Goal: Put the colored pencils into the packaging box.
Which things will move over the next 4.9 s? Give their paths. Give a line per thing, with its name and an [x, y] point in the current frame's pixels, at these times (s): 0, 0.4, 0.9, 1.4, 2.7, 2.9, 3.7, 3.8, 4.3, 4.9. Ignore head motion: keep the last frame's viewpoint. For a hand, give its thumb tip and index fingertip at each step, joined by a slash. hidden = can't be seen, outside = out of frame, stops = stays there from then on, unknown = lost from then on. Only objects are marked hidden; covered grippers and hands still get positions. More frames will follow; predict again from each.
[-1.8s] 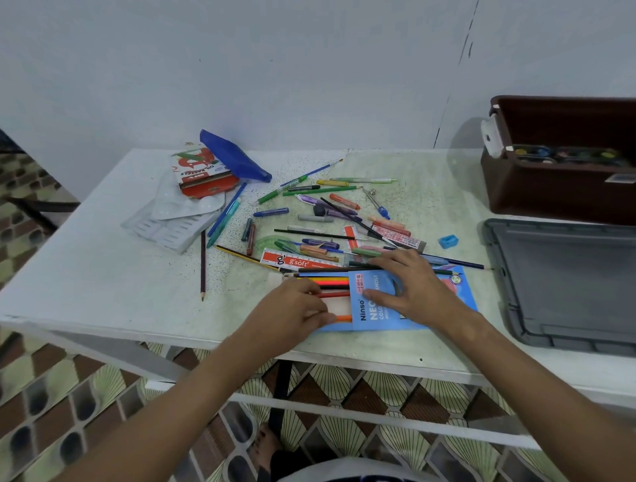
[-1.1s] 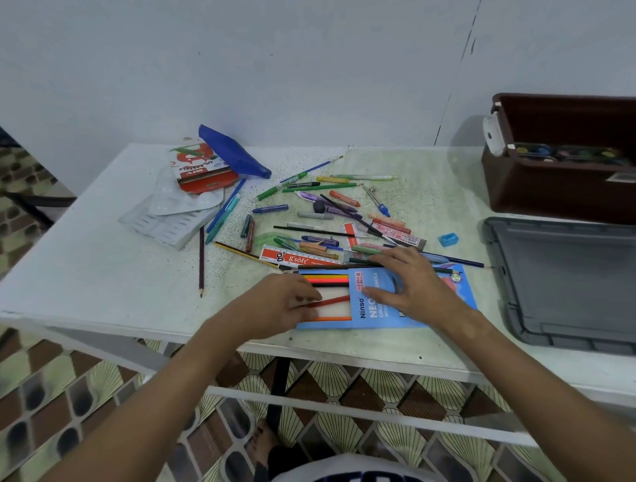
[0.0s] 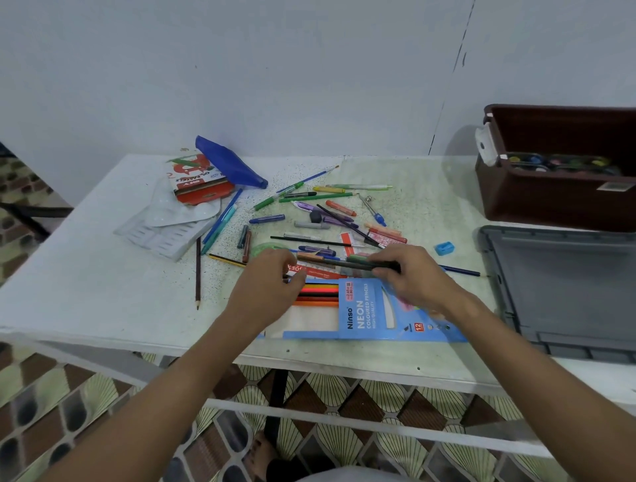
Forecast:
pair of dark brown and dark green pencils: [346, 263] [335, 234] [358, 219] [304, 290] [314, 322] [319, 321] [302, 328] [302, 330] [305, 318] [313, 317]
left hand: [303, 266]/[295, 264] [320, 221]/[331, 228] [347, 228]/[352, 226] [293, 306]/[298, 284] [307, 319]/[326, 304] [315, 319]/[332, 304] [285, 333]/[293, 315] [284, 338]/[295, 327] [280, 318]/[292, 315] [296, 315]/[298, 311]
right hand: [373, 267]/[363, 260] [363, 249]/[356, 236] [369, 216]/[357, 218] [367, 319]/[370, 264] [367, 346]/[364, 276] stops

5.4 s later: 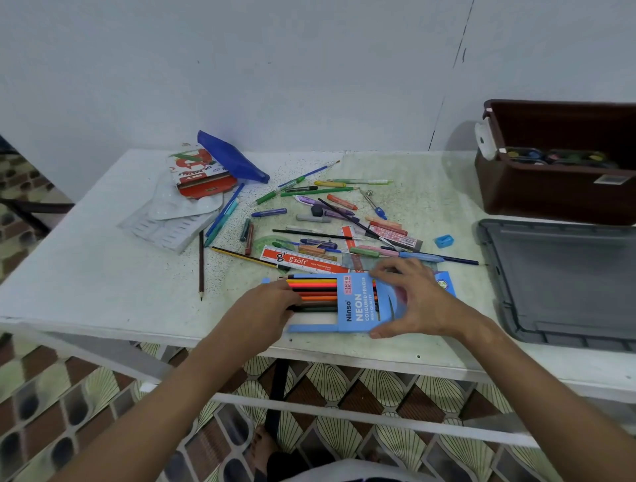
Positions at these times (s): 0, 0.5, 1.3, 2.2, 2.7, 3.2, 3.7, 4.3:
dark maroon colored pencil: [201, 265] [201, 265] [194, 246] [219, 209] [221, 211] [269, 207] [286, 211] [297, 221]
blue colored pencil: [226, 209] [226, 209] [226, 209] [234, 199] [234, 201] [292, 214] [306, 238] [314, 247]
green colored pencil: [320, 191] [320, 191] [306, 190] [312, 196] [317, 190] [384, 194] [434, 241] [439, 246]
navy colored pencil: [452, 259] [452, 259] [452, 259] [452, 259] [452, 259] [452, 259] [431, 257] [428, 255]
left hand: [295, 302]/[307, 293] [256, 267]/[255, 252] [199, 255]/[193, 265] [222, 219]/[213, 223] [229, 218]/[222, 218] [261, 213]/[264, 210] [279, 212]/[287, 207] [310, 227]/[285, 242]
right hand: [370, 332]/[366, 269] [347, 290]/[347, 252] [331, 190]/[326, 183] [331, 199]/[329, 198] [339, 196]/[336, 191] [405, 207]/[400, 205] [458, 263]/[453, 256] [455, 262]/[451, 257]

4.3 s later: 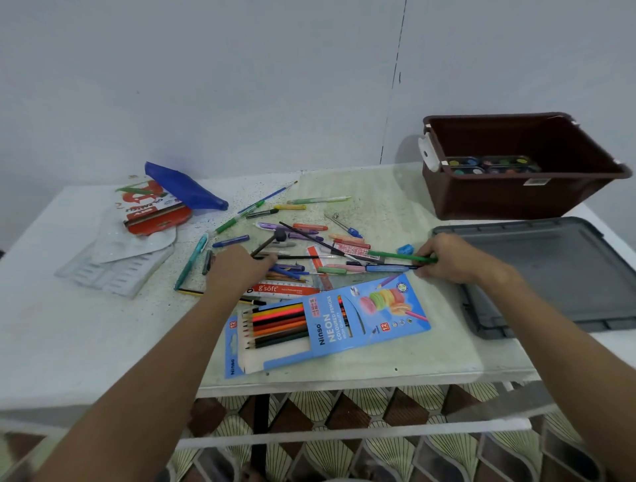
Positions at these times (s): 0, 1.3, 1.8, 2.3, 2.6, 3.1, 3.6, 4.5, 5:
dark maroon colored pencil: [260, 248] [248, 320] [256, 358] [269, 356] [277, 354] [290, 352] hidden hidden [240, 349]
blue colored pencil: [281, 272] [266, 315] [270, 359] [283, 353] [275, 356] [288, 360] [299, 354] [279, 346] [304, 342]
green colored pencil: [401, 256] [325, 300] [319, 300] stops
navy colored pencil: [393, 264] [324, 292] [310, 291] stops
left hand: [275, 252]/[250, 270] [239, 323]/[249, 311] [247, 350]/[260, 335] [249, 376]/[259, 341] [254, 361]/[262, 340] [263, 364]/[277, 352] [294, 346]/[298, 346] [251, 353]/[257, 339] [236, 347]/[239, 340]
right hand: [417, 270]/[413, 265] [351, 298]/[350, 292] [344, 300]/[344, 294] [344, 300]/[340, 289] stops

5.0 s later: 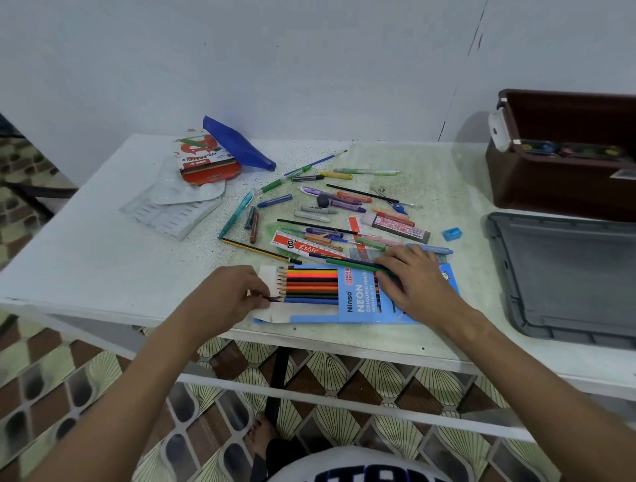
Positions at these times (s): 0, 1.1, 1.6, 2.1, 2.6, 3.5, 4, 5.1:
blue colored pencil box: [365, 294] [382, 294] [385, 299] [380, 294] [377, 290] stops
dark maroon colored pencil: [273, 299] [320, 309] [320, 309] [320, 309] [320, 309] hidden hidden hidden
blue colored pencil: [310, 300] [310, 300] [310, 300] [310, 300] [310, 300] [328, 286] [326, 286] [333, 290]
green colored pencil: [355, 265] [350, 258] [330, 240] [329, 241] [303, 299] [324, 296] [324, 302] [337, 302]
navy colored pencil: [344, 259] [342, 252] [325, 236] [329, 238] [302, 301] [319, 303] [314, 307] [279, 310]
left hand: [269, 298]/[272, 293] [313, 280]/[314, 282] [350, 241]/[356, 257] [322, 251]/[331, 248] [294, 301]/[295, 298] [290, 294]/[306, 290] [306, 300]/[308, 301] [333, 326]/[326, 284]
right hand: [378, 272]/[376, 263] [378, 265]/[370, 254] [358, 261]/[355, 250] [374, 327]/[368, 253] [375, 319]/[367, 264] [368, 317]/[365, 264] [367, 320]/[365, 266] [369, 318]/[372, 263]

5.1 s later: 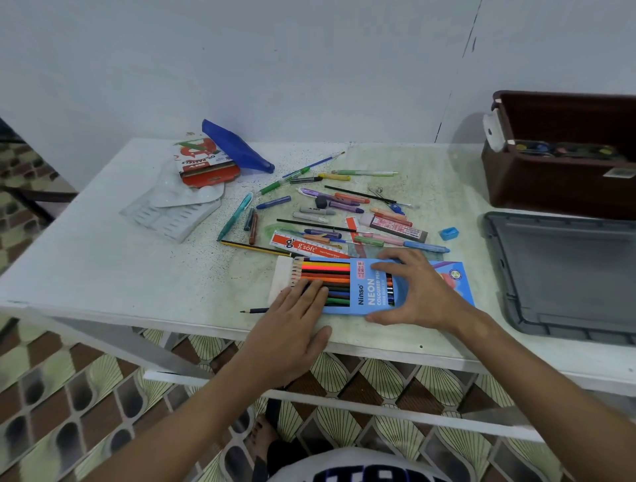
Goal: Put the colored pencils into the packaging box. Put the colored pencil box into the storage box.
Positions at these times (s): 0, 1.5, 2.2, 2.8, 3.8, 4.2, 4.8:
blue colored pencil box: [375, 286] [372, 285] [366, 275] [370, 287] [361, 291] [354, 287] [397, 213]
green colored pencil: [336, 301] [328, 301] [322, 290] hidden hidden hidden hidden
navy colored pencil: [278, 310] [324, 297] [322, 286] hidden hidden hidden hidden
left hand: [332, 325]/[325, 284] [310, 299]/[316, 290] [296, 270]/[292, 266] [328, 283]/[321, 279] [311, 281]/[309, 282] [307, 292]/[294, 257] [347, 245]/[348, 173]
right hand: [367, 317]/[370, 263] [365, 316]/[366, 260] [362, 307]/[367, 255] [345, 318]/[350, 258] [377, 328]/[397, 257] [376, 323]/[419, 256] [423, 255]/[468, 194]

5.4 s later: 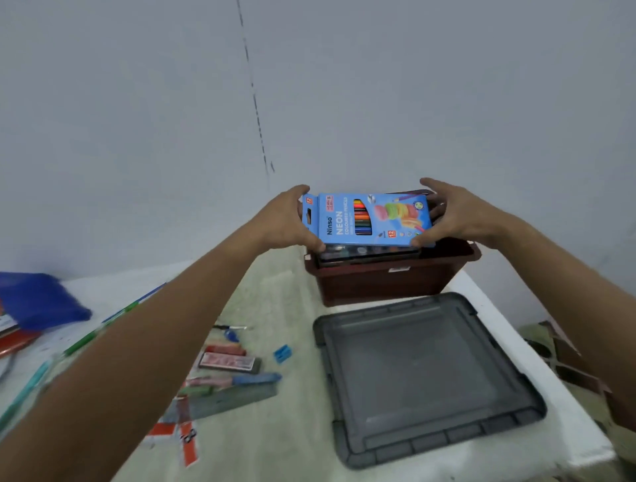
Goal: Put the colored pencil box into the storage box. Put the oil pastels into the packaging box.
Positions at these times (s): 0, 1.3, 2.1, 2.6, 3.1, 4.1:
blue colored pencil box: [366, 219] [376, 259] [375, 257] [345, 263] hidden hidden
left hand: [325, 248]/[308, 186] [343, 273]/[345, 247] [339, 270]/[337, 245] [182, 313]/[180, 291] outside outside
right hand: [413, 246]/[419, 184] [411, 266]/[399, 242] [396, 260]/[390, 234] [201, 294]/[196, 278] outside outside

